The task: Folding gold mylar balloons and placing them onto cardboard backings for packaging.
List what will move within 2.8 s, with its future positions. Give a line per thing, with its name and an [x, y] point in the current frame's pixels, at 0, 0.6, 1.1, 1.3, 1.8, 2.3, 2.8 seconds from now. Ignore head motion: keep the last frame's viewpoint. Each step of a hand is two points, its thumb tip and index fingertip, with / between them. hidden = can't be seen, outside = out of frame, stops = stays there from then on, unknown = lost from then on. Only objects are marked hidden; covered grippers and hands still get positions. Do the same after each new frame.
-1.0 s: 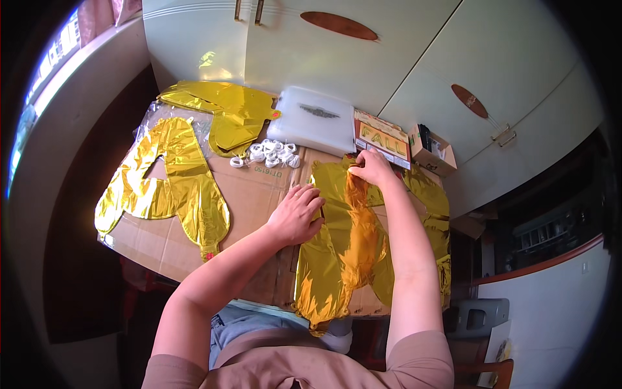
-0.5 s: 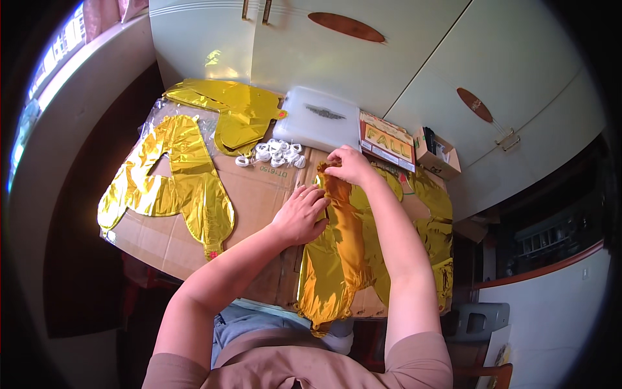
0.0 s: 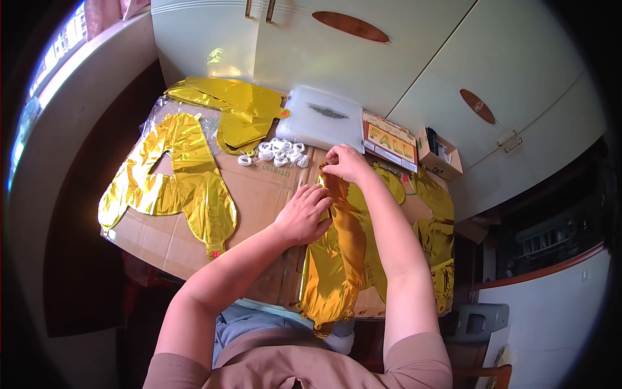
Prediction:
gold foil letter balloon: [333, 250] [334, 256] [326, 268] [320, 251] [323, 253] [324, 246] [325, 254]
left hand: [329, 221]/[331, 199] [325, 222]/[331, 197] [326, 220]/[329, 198] [325, 220]/[325, 202] [319, 211]/[323, 201] [317, 213]/[324, 203] [328, 217]/[328, 201]
right hand: [325, 168]/[330, 158] [324, 163]/[329, 156] [330, 255]/[334, 235] [308, 290]/[309, 267] [303, 299]/[302, 278] [298, 289]/[302, 260] [299, 303]/[300, 281]

